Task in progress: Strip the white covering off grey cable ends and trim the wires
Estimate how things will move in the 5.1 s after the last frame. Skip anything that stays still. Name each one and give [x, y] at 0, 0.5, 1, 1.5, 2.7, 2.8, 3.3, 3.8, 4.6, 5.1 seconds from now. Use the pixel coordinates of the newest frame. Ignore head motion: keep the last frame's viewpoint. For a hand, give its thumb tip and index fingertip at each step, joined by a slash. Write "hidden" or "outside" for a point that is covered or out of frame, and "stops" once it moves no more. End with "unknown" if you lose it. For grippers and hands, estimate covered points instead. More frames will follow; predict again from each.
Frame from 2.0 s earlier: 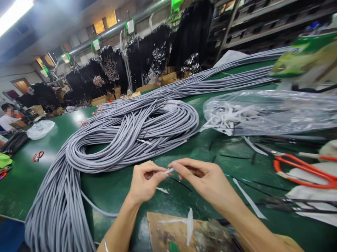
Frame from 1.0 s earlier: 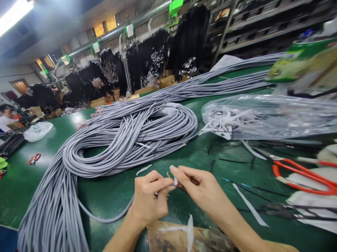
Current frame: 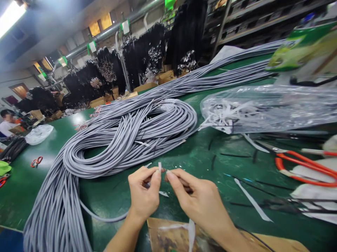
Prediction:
grey cable: [158, 170] [165, 178] [165, 171] [161, 172] [157, 168] [158, 168] [157, 165] [153, 170] [151, 198] [154, 160]
red-handled scissors: [300, 164] [300, 164] [300, 164] [300, 164] [300, 164] [300, 164] [300, 164] [285, 156] [193, 209] [219, 184]
thin black pick tool: [185, 187] [188, 177] [191, 167] [193, 159] [169, 182] [170, 185] [182, 189] stops
left hand: [161, 171]/[170, 172] [167, 174]/[171, 184] [168, 172]/[169, 175] [164, 177]/[173, 180] [156, 168]/[161, 169] [154, 166]/[159, 168] [165, 168]/[161, 162] [160, 174]/[161, 162] [164, 186]/[164, 198] [165, 181]/[162, 159]
right hand: [168, 171]/[167, 183] [169, 171]/[171, 180] [167, 170]/[172, 180] [173, 163]/[178, 171] [165, 172]/[168, 184] [162, 174]/[171, 188] [241, 185]/[219, 175] [295, 153]/[288, 163] [167, 198]/[185, 203] [180, 176]/[198, 182]

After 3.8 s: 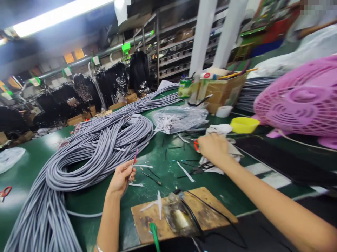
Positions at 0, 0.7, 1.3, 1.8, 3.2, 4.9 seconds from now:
grey cable: [132, 166] [132, 183] [131, 158] [132, 160] [141, 166] [127, 160]
red-handled scissors: [195, 145] [156, 183] [164, 161] [149, 160] [158, 164] hidden
left hand: [136, 166]/[136, 161] [138, 171]/[140, 182] [139, 169]/[136, 157] [135, 160]/[137, 159] [143, 168]/[139, 167] [131, 164]/[125, 159]
right hand: [199, 143]/[198, 149] [142, 182]/[154, 183] [146, 163]/[158, 166] [135, 161]/[144, 160] [140, 158]/[149, 161] unknown

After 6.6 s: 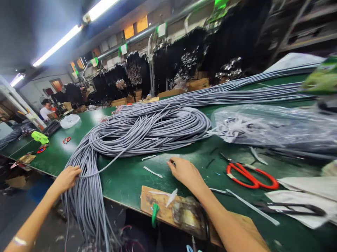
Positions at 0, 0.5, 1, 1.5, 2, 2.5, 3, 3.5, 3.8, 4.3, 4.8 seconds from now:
grey cable: [84, 176] [149, 178] [167, 159] [162, 153] [163, 154] [162, 161] [155, 150] [160, 150] [164, 152] stops
thin black pick tool: [172, 162] [170, 167] [181, 152] [165, 148] [168, 150] [163, 152] [160, 153] [164, 151] [162, 150] [156, 150] [172, 147]
left hand: [72, 175]/[77, 178] [148, 174]/[147, 170] [166, 160]/[172, 159] [161, 153]/[166, 152] [163, 155]/[168, 153] [164, 159]/[172, 162] [155, 147]/[162, 154] [160, 147]/[168, 154] [164, 152]/[171, 155] [159, 151]/[165, 152] [163, 154]/[164, 153]
right hand: [169, 162]/[168, 164] [169, 168]/[166, 169] [172, 147]/[170, 157] [166, 154]/[164, 162] [168, 154]/[167, 166] [167, 158]/[164, 166] [164, 156]/[164, 167] [165, 154]/[166, 166] [166, 151]/[165, 164] [160, 158]/[155, 161] [169, 150]/[167, 150]

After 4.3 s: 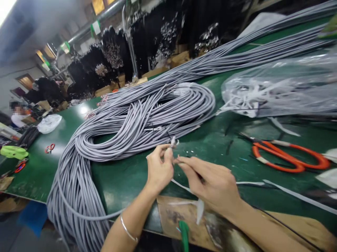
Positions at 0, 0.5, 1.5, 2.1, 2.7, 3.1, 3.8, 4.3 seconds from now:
grey cable: [170, 147] [174, 148] [169, 146] [183, 155] [179, 154] [172, 152] [179, 157] [194, 167]
thin black pick tool: [194, 172] [198, 155] [192, 158] [200, 139] [214, 147] [195, 146] [206, 151] hidden
left hand: [166, 147]/[172, 145] [175, 152]/[174, 149] [170, 148]/[171, 150] [186, 153]/[185, 166] [185, 151]/[178, 162] [175, 147]/[177, 143] [181, 157]/[189, 159] [189, 162]/[206, 165]
right hand: [177, 163]/[169, 167] [184, 146]/[179, 145] [182, 150]/[179, 160] [192, 136]/[190, 148] [180, 152]/[186, 142] [177, 150]/[178, 141] [184, 147]/[197, 163] unknown

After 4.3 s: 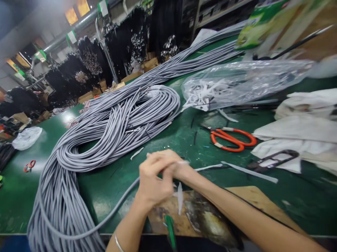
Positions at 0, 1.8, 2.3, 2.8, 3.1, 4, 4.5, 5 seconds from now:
grey cable: [171, 167] [162, 164] [157, 161] [156, 165] [149, 155] [151, 157] [140, 151] [138, 148]
red-handled scissors: [229, 138] [229, 138] [229, 138] [229, 138] [229, 138] [229, 138] [229, 138] [201, 136]
thin black pick tool: hidden hidden [173, 154] [174, 156] [169, 149] [172, 159] [174, 160] [176, 161]
left hand: [166, 162]/[180, 163] [162, 163]/[171, 163] [157, 163]/[163, 161] [155, 166]/[161, 164] [150, 157]/[156, 154] [153, 157]/[159, 156] [142, 149]/[144, 146] [139, 148]/[145, 149]

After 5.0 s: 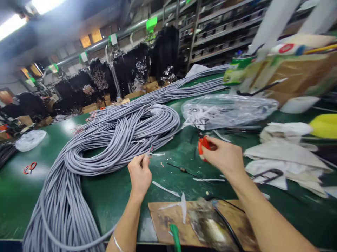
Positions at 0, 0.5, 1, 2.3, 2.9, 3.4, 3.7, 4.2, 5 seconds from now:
grey cable: [146, 155] [146, 156] [147, 157] [158, 160] [159, 161] [146, 157] [149, 158] [149, 160] [164, 162]
red-handled scissors: [204, 146] [166, 161] [168, 168] [184, 151] [189, 150] [180, 161] [177, 167] [174, 171] [209, 151]
left hand: [147, 155]/[152, 157] [150, 151]/[152, 160] [152, 155]/[153, 161] [162, 154]/[158, 159] [168, 164]/[160, 158] [148, 159]/[154, 163] [149, 162]/[159, 165] [148, 166]/[159, 170] [165, 164]/[164, 164]
right hand: [191, 145]/[188, 144] [163, 160]/[159, 155] [165, 164]/[168, 169] [163, 156]/[173, 157] [165, 156]/[174, 156] [161, 163]/[164, 163] [160, 166]/[161, 166] [163, 169]/[163, 170] [164, 155]/[174, 156]

